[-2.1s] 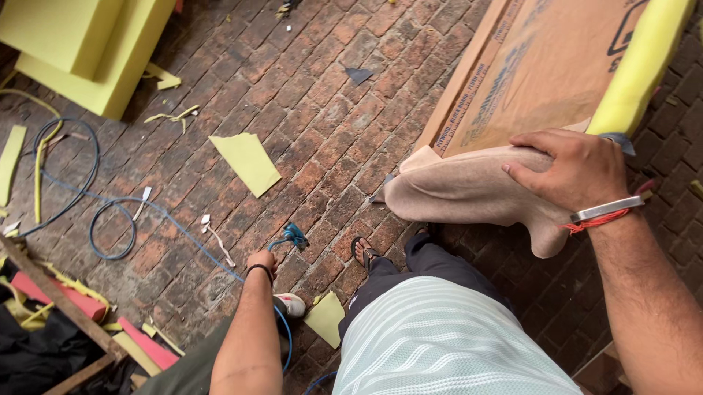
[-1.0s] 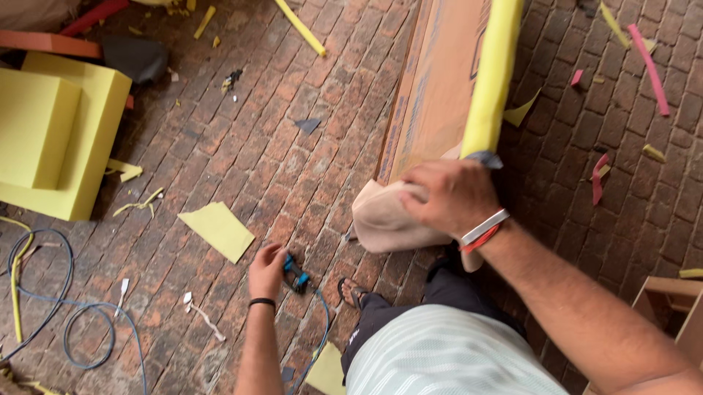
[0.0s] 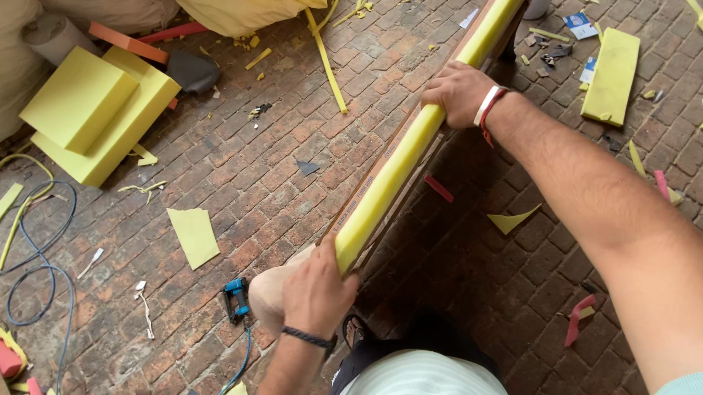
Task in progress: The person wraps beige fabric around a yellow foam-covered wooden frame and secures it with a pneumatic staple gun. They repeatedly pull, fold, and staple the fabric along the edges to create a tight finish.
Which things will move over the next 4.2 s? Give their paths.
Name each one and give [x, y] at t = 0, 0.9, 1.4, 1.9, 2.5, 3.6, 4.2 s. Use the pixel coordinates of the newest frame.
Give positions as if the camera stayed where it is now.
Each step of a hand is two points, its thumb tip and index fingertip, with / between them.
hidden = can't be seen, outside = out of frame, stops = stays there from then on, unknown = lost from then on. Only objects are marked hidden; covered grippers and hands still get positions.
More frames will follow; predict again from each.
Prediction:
wooden frame with yellow foam edging: [409, 154] [412, 130] [372, 118] [329, 84] [327, 91] [207, 179] [207, 179]
beige upholstery fabric: [272, 294] [247, 268] [143, 178] [49, 61] [64, 59] stops
left hand: [350, 277]/[326, 239] [337, 234]/[298, 242] [225, 148]/[192, 153] [127, 47]/[99, 42] [165, 32]/outside [209, 142]/[189, 137] [151, 262]/[135, 264]
right hand: [453, 105]/[425, 107] [475, 31]/[468, 37] [405, 8]/[402, 5] outside outside [223, 40]/[205, 11] [136, 167]/[128, 156]

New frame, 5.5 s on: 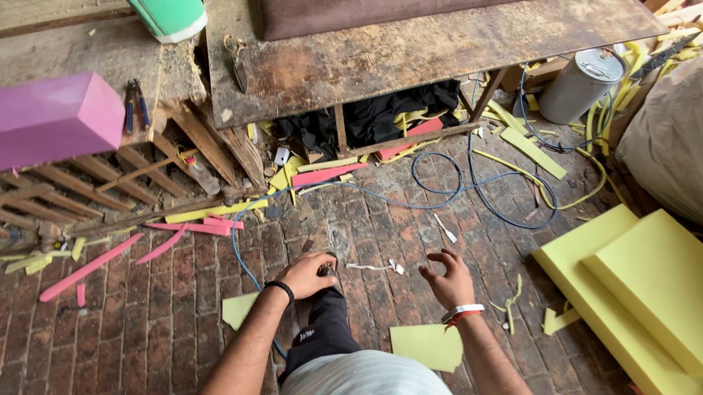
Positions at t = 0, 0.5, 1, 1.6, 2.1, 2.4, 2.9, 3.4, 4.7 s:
blue pneumatic staple gun with air hose: [338, 384] [338, 384] [338, 384] [338, 384] [338, 384] [338, 384] [338, 384] [321, 391] outside
brass-handled scissors: [237, 63] [237, 63] [237, 63] [237, 63] [238, 87] [285, 95] hidden hidden hidden
left hand: [335, 280]/[334, 261] [331, 183]/[336, 174] [349, 165]/[356, 158] [308, 96]/[299, 93] [253, 109]/[232, 105] [292, 117]/[277, 107] [386, 193]/[400, 177] [382, 381]/[399, 387] outside
right hand: [423, 268]/[431, 257] [398, 203]/[410, 199] [394, 177]/[404, 173] [386, 142]/[387, 146] [354, 157]/[360, 161] [355, 208]/[363, 217] [311, 344]/[315, 346] [305, 394]/outside outside

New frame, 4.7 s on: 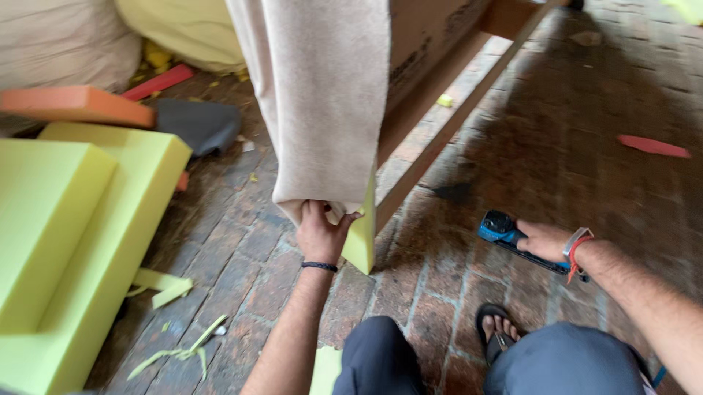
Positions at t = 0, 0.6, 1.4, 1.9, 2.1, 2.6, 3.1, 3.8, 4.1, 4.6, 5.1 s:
wooden frame with yellow foam edging: [428, 88] [353, 26] [330, 55] [339, 78] [357, 65] outside stops
beige upholstery fabric: [324, 104] [164, 154] [233, 162] [282, 121] [288, 127] [293, 92] [308, 69] [323, 72] [311, 77] [262, 83] [222, 134]
left hand: [357, 215]/[324, 199] [304, 253]/[310, 241] [299, 247]/[301, 246] [172, 243]/[188, 243] [270, 301]/[261, 289] [339, 205]/[334, 211] [367, 200]/[358, 211] [326, 164]/[309, 148] [291, 117]/[241, 88] [330, 134]/[264, 132] [308, 159]/[263, 159]
right hand: [511, 244]/[512, 219] [397, 175]/[395, 171] [290, 171]/[292, 121] [321, 152]/[324, 130] [327, 151]/[331, 136] [368, 155]/[378, 85] [340, 145]/[347, 139] [370, 120]/[359, 104] [367, 121]/[353, 121] [337, 109]/[330, 126] [447, 224]/[450, 224]

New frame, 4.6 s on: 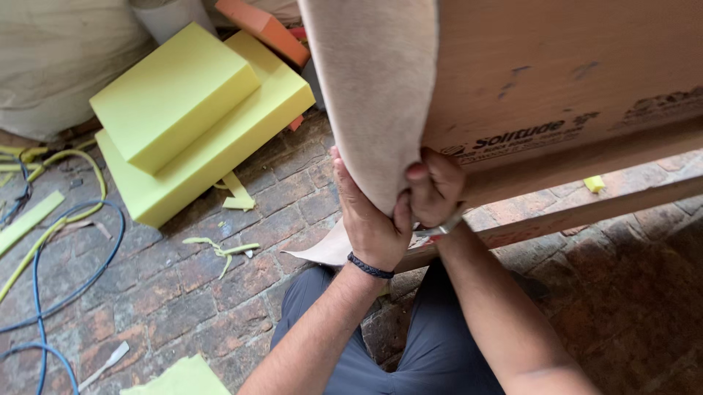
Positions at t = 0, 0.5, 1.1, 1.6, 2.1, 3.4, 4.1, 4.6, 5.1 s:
beige upholstery fabric: [373, 104] [327, 138] [307, 150] [310, 78] [317, 71] [379, 69] [378, 42] [373, 18] [368, 39]
blue pneumatic staple gun with air hose: hidden hidden [495, 324] [495, 251] [466, 236] [434, 301] [442, 322] [442, 322] [452, 310]
left hand: [400, 192]/[331, 164] [373, 197]/[322, 183] [359, 200]/[308, 191] [376, 184]/[315, 165] [375, 190]/[323, 165] [401, 199]/[343, 160] [314, 76]/[297, 12] [413, 115]/[300, 44] [396, 135]/[308, 63]
right hand: [419, 175]/[413, 178] [499, 326]/[504, 328] [466, 330]/[481, 332] [486, 266]/[477, 264] [450, 231]/[426, 225] [441, 315]/[438, 279] [465, 58]/[391, 41] [452, 65]/[398, 66] [430, 343]/[451, 299]

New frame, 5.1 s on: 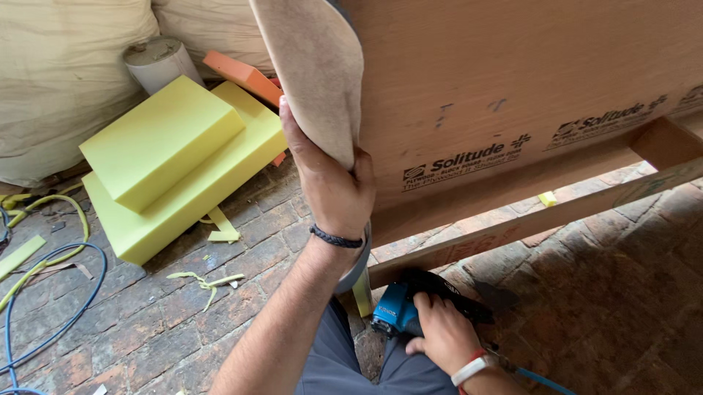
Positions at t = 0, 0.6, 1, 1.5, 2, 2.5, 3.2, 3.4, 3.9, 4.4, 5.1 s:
beige upholstery fabric: [321, 88] [308, 71] [301, 77] [299, 88] [311, 97] [331, 109] [314, 55] [314, 31] outside [305, 10] outside
blue pneumatic staple gun with air hose: [417, 311] [442, 189] [439, 192] [426, 224] [415, 288] [417, 306] [382, 299] [382, 299] [402, 303] [410, 305] [497, 137]
left hand: [350, 156]/[276, 105] [333, 142]/[276, 100] [348, 178]/[282, 135] [354, 195]/[293, 161] [356, 209]/[296, 165] [363, 207]/[305, 165] [253, 20]/outside [263, 18]/outside [346, 58]/outside [340, 67]/outside [331, 68]/outside
right hand: [404, 349]/[420, 305] [424, 179]/[395, 176] [422, 172]/[399, 178] [411, 198]/[393, 205] [424, 316]/[414, 279] [413, 325]/[406, 294] [367, 13]/[334, 16] [392, 10]/[346, 24] outside/[364, 48] [405, 340]/[416, 290] [467, 125]/[422, 127]

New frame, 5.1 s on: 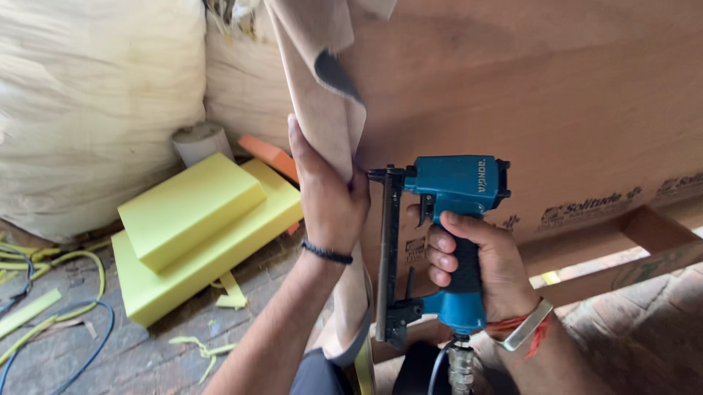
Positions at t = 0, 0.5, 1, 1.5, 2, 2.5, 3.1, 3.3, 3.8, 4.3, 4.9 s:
beige upholstery fabric: [324, 115] [317, 116] [315, 134] [313, 153] [325, 140] [335, 109] [322, 39] [319, 24] [323, 24] [339, 26] [338, 30]
blue pneumatic staple gun with air hose: [448, 230] [427, 193] [424, 236] [430, 259] [418, 364] hidden hidden hidden hidden hidden hidden
left hand: [349, 169]/[284, 120] [350, 199]/[295, 152] [355, 228]/[310, 194] [352, 247]/[310, 209] [357, 249]/[317, 206] [369, 186]/[293, 116] outside outside outside outside outside
right hand: [448, 216]/[417, 215] [418, 180]/[398, 193] [413, 220]/[398, 229] [427, 241]/[421, 252] [416, 374]/[411, 337] [411, 337]/[409, 305] outside outside outside outside outside

